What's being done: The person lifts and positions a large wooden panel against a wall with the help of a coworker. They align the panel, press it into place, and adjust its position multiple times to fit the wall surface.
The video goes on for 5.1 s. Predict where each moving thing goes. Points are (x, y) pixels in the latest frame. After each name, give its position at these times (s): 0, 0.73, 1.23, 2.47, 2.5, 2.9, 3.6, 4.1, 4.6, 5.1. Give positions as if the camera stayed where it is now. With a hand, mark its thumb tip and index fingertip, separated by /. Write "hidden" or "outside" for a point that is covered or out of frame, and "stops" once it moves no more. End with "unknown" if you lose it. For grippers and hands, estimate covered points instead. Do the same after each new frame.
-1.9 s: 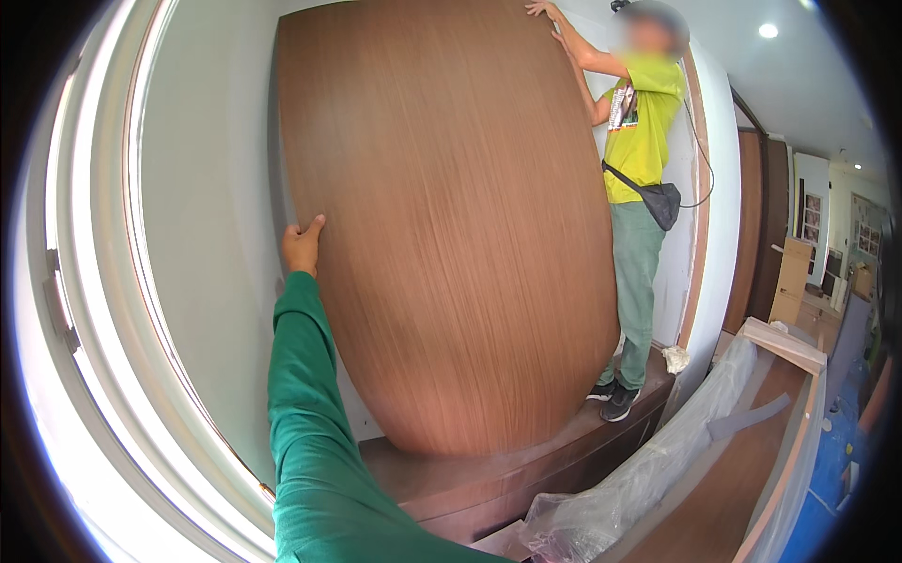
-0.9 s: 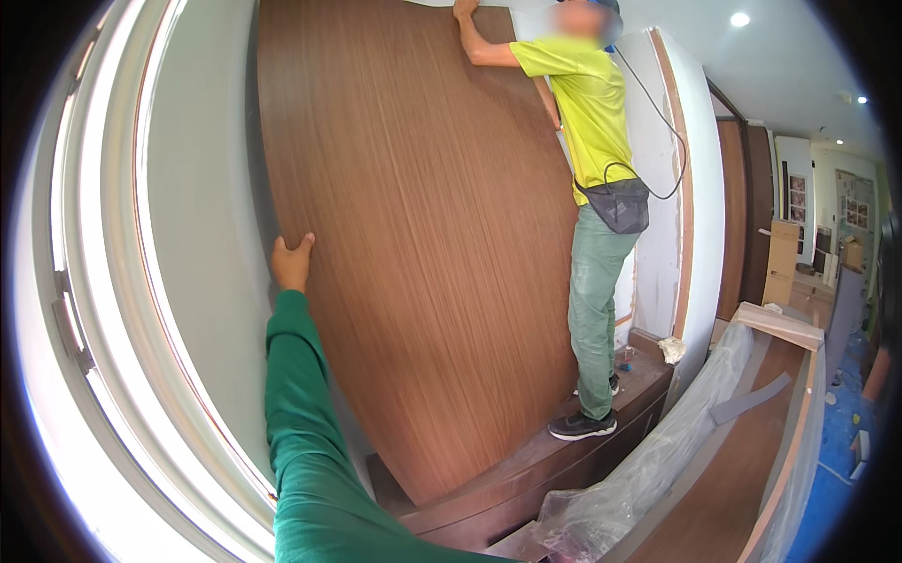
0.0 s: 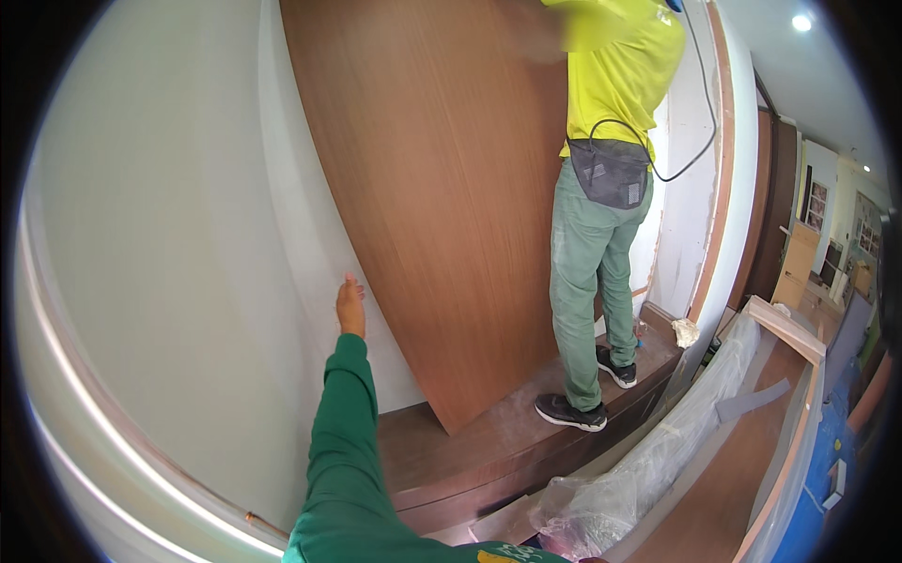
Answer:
large brown wooden panel: (451, 148) (461, 172) (454, 187) (445, 212) (444, 212) (443, 211) (452, 197) (436, 213) (432, 208) (412, 211)
left hand: (355, 277)/(356, 281) (407, 300)/(396, 301) (385, 286)/(385, 295) (343, 268)/(338, 274) (345, 269)/(340, 274) (351, 327)/(348, 326) (438, 380)/(417, 371) (444, 407)/(419, 404) (385, 392)/(359, 395) (385, 398)/(372, 401)
right hand: outside (603, 552)/(600, 542) (600, 536)/(596, 533) (589, 507)/(589, 506) (588, 506)/(588, 504) (585, 496)/(583, 492) (589, 501)/(585, 497) (589, 499)/(585, 494) (584, 491)/(580, 489) (548, 463)/(546, 458)

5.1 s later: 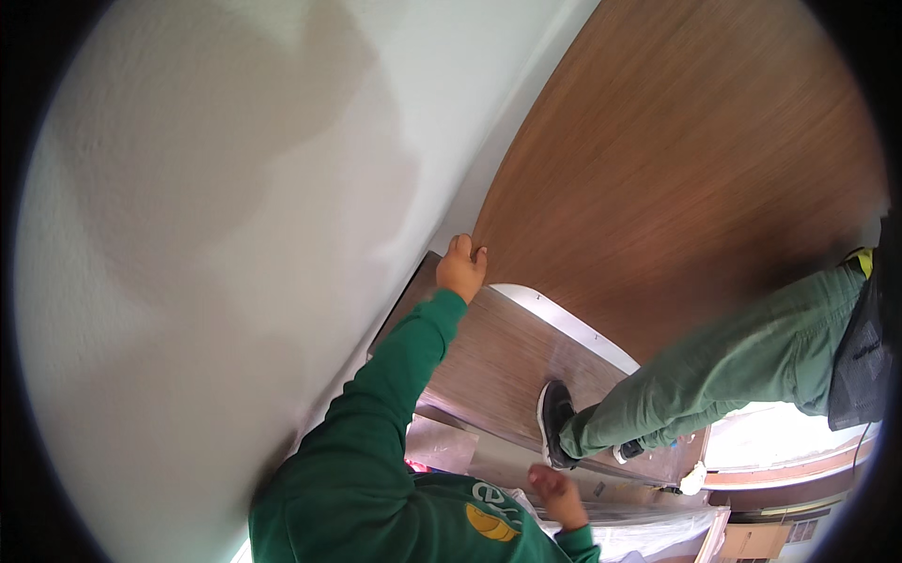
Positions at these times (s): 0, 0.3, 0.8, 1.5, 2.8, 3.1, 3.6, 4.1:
large brown wooden panel: (719, 134) (728, 127) (729, 120) (734, 135) (673, 158) (658, 156) (660, 156) (664, 151)
left hand: (485, 253)/(468, 240) (503, 302)/(499, 268) (509, 261)/(508, 244) (509, 248)/(518, 253) (507, 222)/(454, 223) (495, 209)/(465, 237) (488, 216)/(460, 243) (482, 221)/(459, 247)
right hand: (529, 481)/(532, 471) (547, 307)/(576, 266) (539, 273)/(587, 213) (536, 271)/(591, 227) (644, 168)/(668, 122) (639, 168)/(663, 124) unknown

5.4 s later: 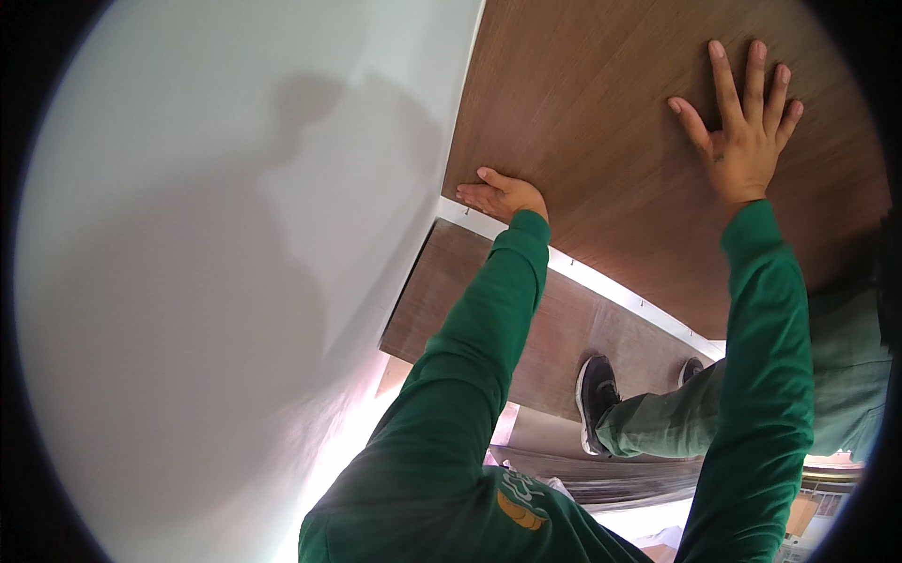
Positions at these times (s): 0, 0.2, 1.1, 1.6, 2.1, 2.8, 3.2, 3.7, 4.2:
large brown wooden panel: (684, 84) (682, 86) (676, 156) (663, 214) (663, 196) hidden hidden hidden hidden

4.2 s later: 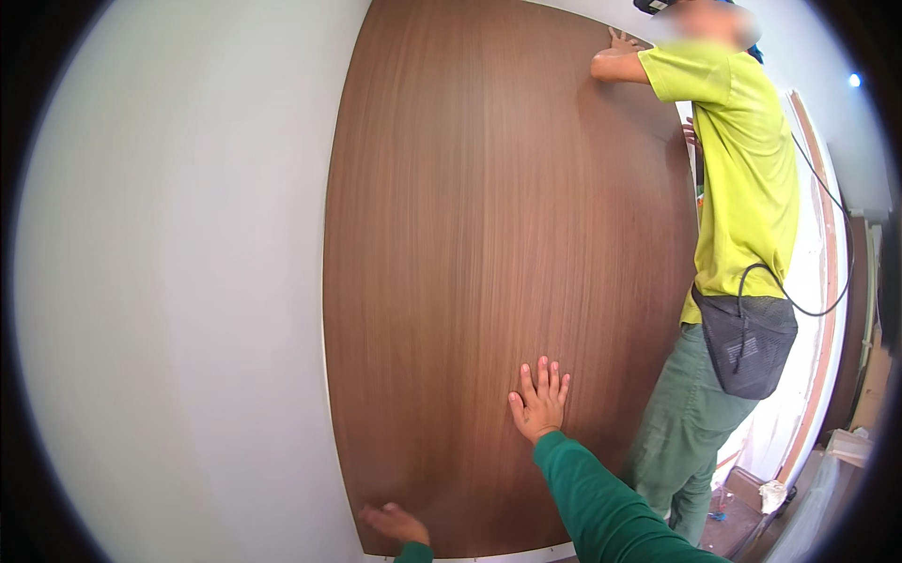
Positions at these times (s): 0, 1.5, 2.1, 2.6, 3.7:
large brown wooden panel: (514, 253) (520, 258) (516, 258) (519, 257) (488, 262)
left hand: (389, 505)/(365, 509) (404, 318)/(385, 277) (407, 317)/(390, 278) (404, 319)/(386, 280) (389, 313)/(376, 283)

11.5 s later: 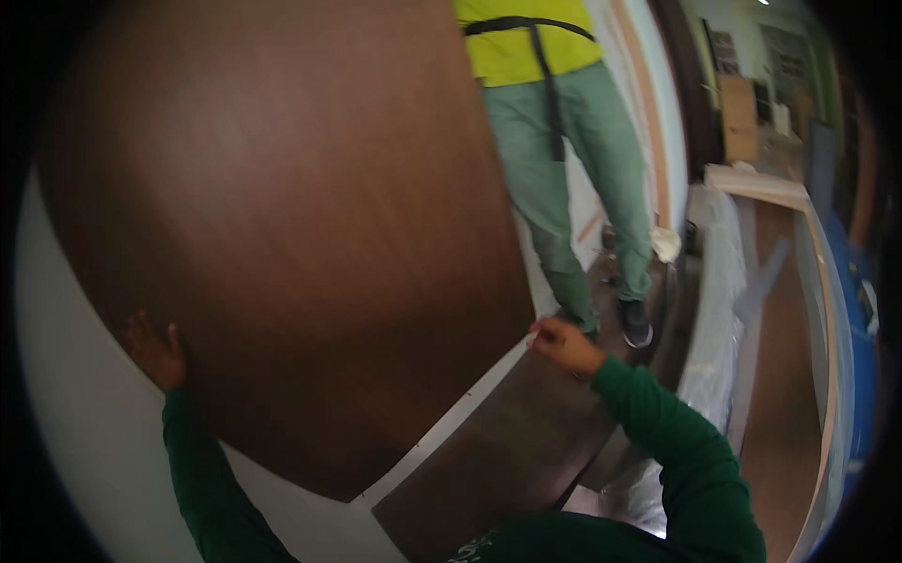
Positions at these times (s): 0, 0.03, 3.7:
right hand: (530, 347)/(530, 335) (522, 327)/(523, 311) unknown

